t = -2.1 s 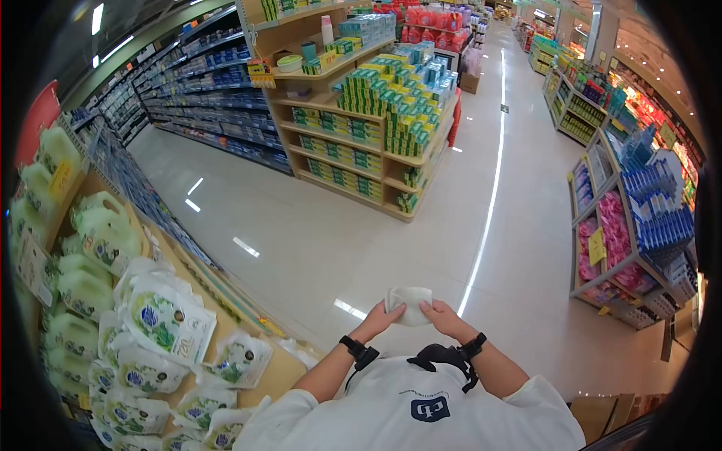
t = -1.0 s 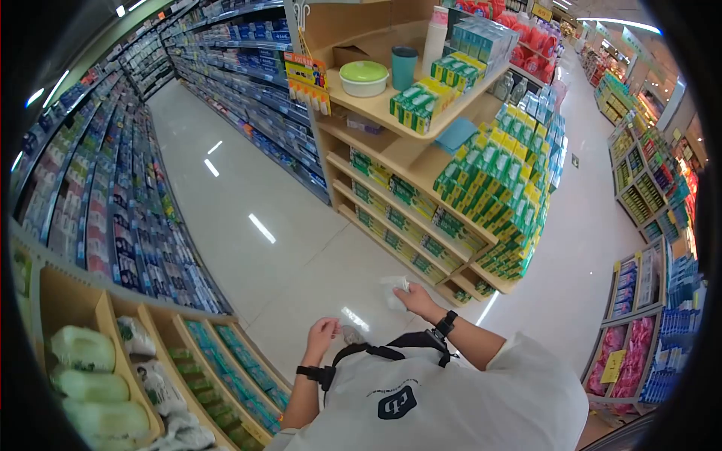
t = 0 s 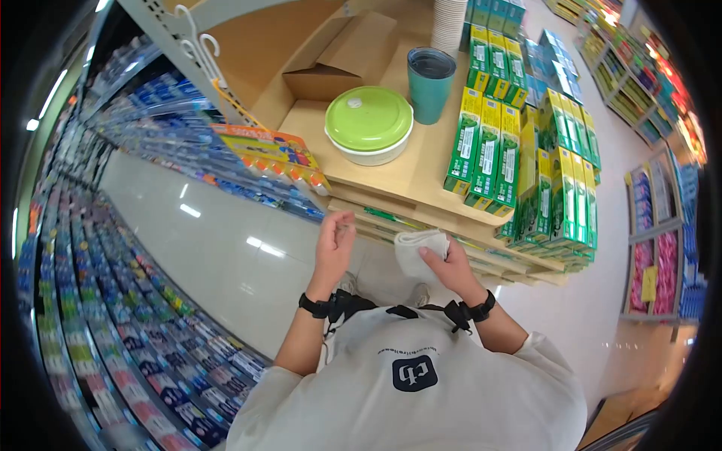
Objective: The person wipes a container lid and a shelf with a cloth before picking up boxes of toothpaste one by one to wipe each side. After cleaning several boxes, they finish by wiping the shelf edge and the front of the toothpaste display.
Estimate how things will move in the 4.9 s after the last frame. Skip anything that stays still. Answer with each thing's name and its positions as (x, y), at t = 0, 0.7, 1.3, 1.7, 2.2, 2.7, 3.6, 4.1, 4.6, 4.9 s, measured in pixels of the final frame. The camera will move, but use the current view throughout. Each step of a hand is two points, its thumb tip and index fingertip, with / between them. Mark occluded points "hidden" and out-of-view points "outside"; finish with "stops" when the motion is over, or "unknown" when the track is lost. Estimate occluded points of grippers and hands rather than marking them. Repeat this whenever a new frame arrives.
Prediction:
folded white cloth: (420, 254) (391, 157) (403, 219) (400, 199) (426, 160) (383, 189) (412, 190) (381, 201) (444, 212) (413, 216)
round white container with green lid: (369, 124) (371, 116) (371, 154) (384, 173) (385, 174) (377, 171) (381, 186) (387, 176) (378, 170) (383, 167)
left hand: (352, 227)/(351, 214) (345, 126)/(326, 121) (337, 163)/(329, 139) (350, 180)/(352, 158) (341, 166)/(364, 158) (344, 175)/(349, 149) (345, 187)/(354, 161) (350, 184)/(350, 159) (343, 179)/(343, 156) (350, 175)/(345, 152)
right hand: (421, 251)/(418, 239) (395, 143)/(401, 125) (414, 213)/(429, 179) (401, 227)/(385, 190) (420, 175)/(421, 146) (389, 226)/(362, 195) (420, 225)/(399, 197) (382, 243)/(359, 221) (456, 201)/(456, 183) (409, 179)/(416, 166)

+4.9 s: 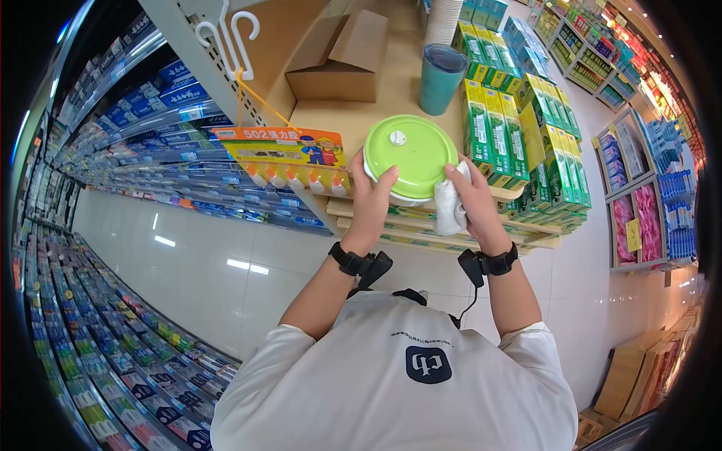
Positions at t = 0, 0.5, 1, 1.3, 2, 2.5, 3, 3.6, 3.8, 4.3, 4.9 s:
folded white cloth: (451, 201) (441, 185) (433, 191) (421, 189) (380, 173) (425, 122) (415, 133) (427, 132) (409, 142) (418, 150) (509, 171)
round white container with green lid: (410, 159) (412, 141) (393, 134) (382, 133) (336, 120) (330, 117) stops
left hand: (391, 168)/(374, 147) (393, 140)/(380, 126) (381, 183)/(355, 151) (379, 194)/(354, 157) (372, 199)/(354, 161) (376, 199)/(385, 165) (378, 196)/(383, 165) (378, 193)/(384, 165) (377, 196)/(382, 173) (376, 193)/(381, 174) (407, 193)/(413, 169)
right hand: (447, 166)/(444, 154) (442, 152)/(443, 139) (426, 172)/(433, 138) (415, 171)/(422, 130) (367, 157)/(373, 125) (414, 139)/(437, 106) (387, 168)/(400, 126) (391, 160)/(419, 121) (382, 178)/(398, 133) (395, 190)/(409, 141) (509, 190)/(511, 160)

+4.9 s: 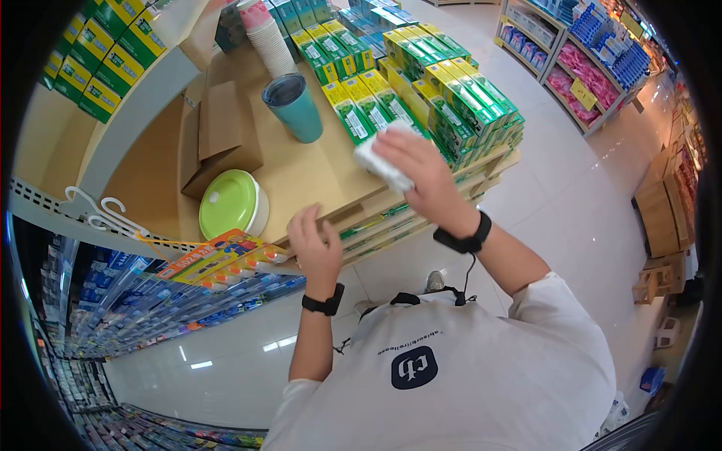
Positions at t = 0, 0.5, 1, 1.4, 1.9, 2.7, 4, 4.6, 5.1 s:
folded white cloth: (387, 157) (395, 172) (378, 140) (370, 132) (366, 142) (344, 109) (382, 132) (395, 154) (352, 208)
green and yellow toothpaste box: (349, 116) (349, 116) (349, 116) (349, 116) (349, 116) (349, 116) (349, 116) (353, 131) (331, 202)
left hand: (327, 229)/(316, 207) (389, 173)/(372, 141) (385, 172)/(370, 153) (388, 170)/(370, 154) (384, 170)/(362, 161) (387, 169)/(357, 155) (381, 174)/(384, 155) (389, 173)/(363, 145) (317, 253)/(312, 231)
right hand: (401, 171)/(379, 147) (409, 186)/(388, 172) (393, 157)/(375, 136) (386, 146)/(369, 125) (383, 161)/(367, 143) (362, 123)/(348, 110) (404, 147)/(377, 124) (421, 165)/(395, 139) (375, 221)/(346, 204)

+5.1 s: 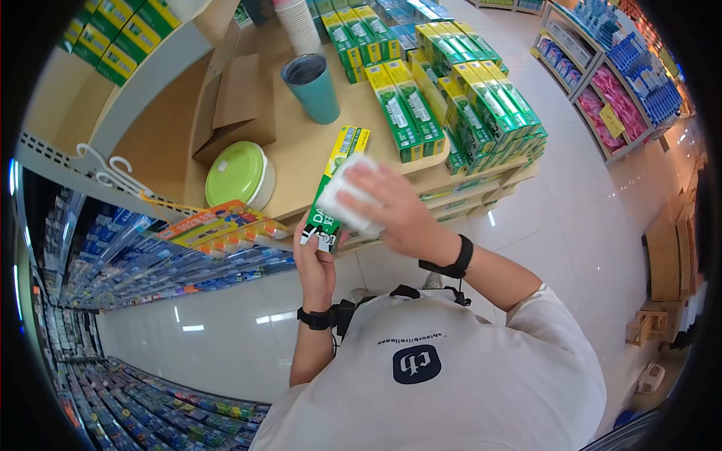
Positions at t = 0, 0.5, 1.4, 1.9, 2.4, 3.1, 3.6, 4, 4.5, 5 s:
folded white cloth: (352, 195) (306, 209) (307, 226) (356, 171) (397, 153) (356, 211) (334, 227) (377, 208) (353, 214) (330, 225)
green and yellow toothpaste box: (336, 186) (321, 199) (334, 189) (320, 217) (330, 228) (303, 250) (307, 254) (291, 238) (295, 215) (294, 229)
left hand: (313, 234)/(312, 212) (307, 243)/(305, 223) (292, 238)/(305, 223) (286, 252)/(308, 231) (286, 264)/(284, 232) (319, 240)/(304, 207) (349, 247)/(331, 216) (268, 258)/(266, 214) (311, 228)/(305, 192) (312, 238)/(305, 206)
right hand: (373, 211)/(345, 190) (321, 221)/(297, 207) (331, 230)/(301, 215) (373, 192)/(358, 159) (380, 186)/(387, 166) (359, 215)/(346, 191) (353, 243)/(323, 241) (386, 211)/(367, 190) (362, 228)/(343, 201) (340, 241)/(315, 212)

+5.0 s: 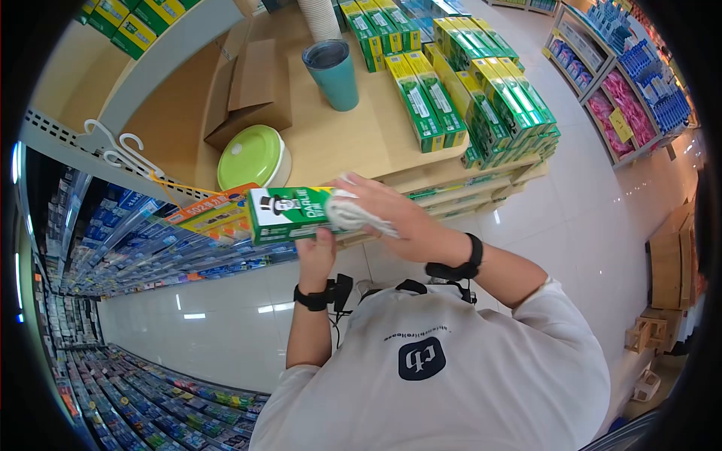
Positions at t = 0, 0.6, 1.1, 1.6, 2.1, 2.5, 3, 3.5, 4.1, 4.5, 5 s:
folded white cloth: (354, 211) (399, 203) (397, 205) (382, 231) (399, 218) (475, 189) (441, 140) (405, 168) (433, 184) (456, 166) (479, 166)
green and yellow toothpaste box: (318, 213) (330, 213) (347, 189) (318, 185) (333, 187) (393, 209) (357, 170) (378, 146) (391, 107) (385, 105) (385, 105)
green and yellow toothpaste box: (414, 100) (414, 100) (414, 100) (414, 100) (414, 100) (414, 100) (414, 100) (414, 100) (414, 100) (414, 100) (420, 119)
left hand: (332, 224)/(324, 191) (319, 237)/(317, 175) (358, 202)/(343, 179) (322, 191)/(321, 177) (335, 190)/(327, 176) (337, 218)/(292, 171) (342, 224)/(311, 222) (391, 204)/(361, 191) (406, 161)/(398, 127) (418, 153)/(404, 116) (436, 180)/(435, 147)
right hand: (363, 227)/(339, 196) (398, 224)/(381, 189) (386, 232)/(387, 181) (380, 252)/(367, 211) (386, 251)/(380, 198) (477, 198)/(441, 178) (426, 146)/(425, 124) (396, 184)/(394, 158) (433, 197)/(430, 166) (449, 183)/(450, 149) (474, 163)/(476, 146)

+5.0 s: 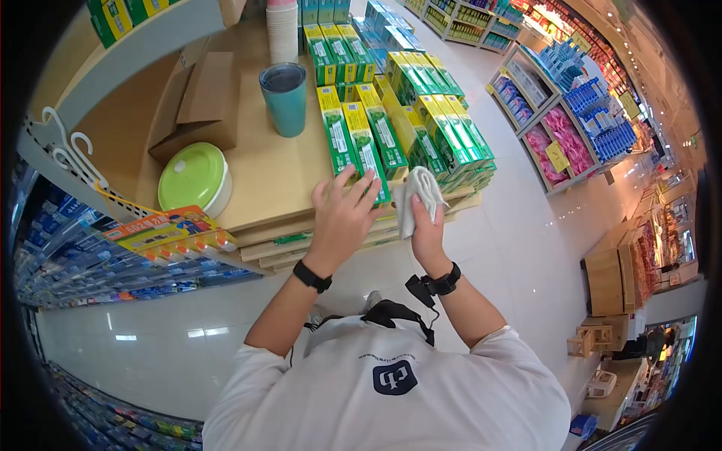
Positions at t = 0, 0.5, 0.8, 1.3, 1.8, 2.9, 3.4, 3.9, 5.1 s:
folded white cloth: (419, 200) (409, 219) (372, 292) (326, 314) (372, 260) (388, 267) (444, 215) (461, 190) (369, 293)
green and yellow toothpaste box: (365, 152) (373, 183) (363, 232) (335, 254) (351, 279) (393, 269) (379, 264) (382, 259) (356, 224)
left hand: (376, 212)/(378, 181) (388, 234)/(362, 207) (337, 308)/(320, 282) (290, 321)/(290, 291) (332, 315)/(301, 278) (368, 313)/(371, 294) (326, 295)/(319, 278) (367, 298)/(357, 254) (339, 276)/(333, 233)
right hand: (414, 197)/(417, 181) (405, 226)/(398, 198) (374, 305)/(361, 280) (338, 321)/(309, 314) (373, 266)/(361, 243) (386, 280)/(375, 254) (438, 221)/(429, 201) (456, 193)/(458, 165) (369, 301)/(357, 287)

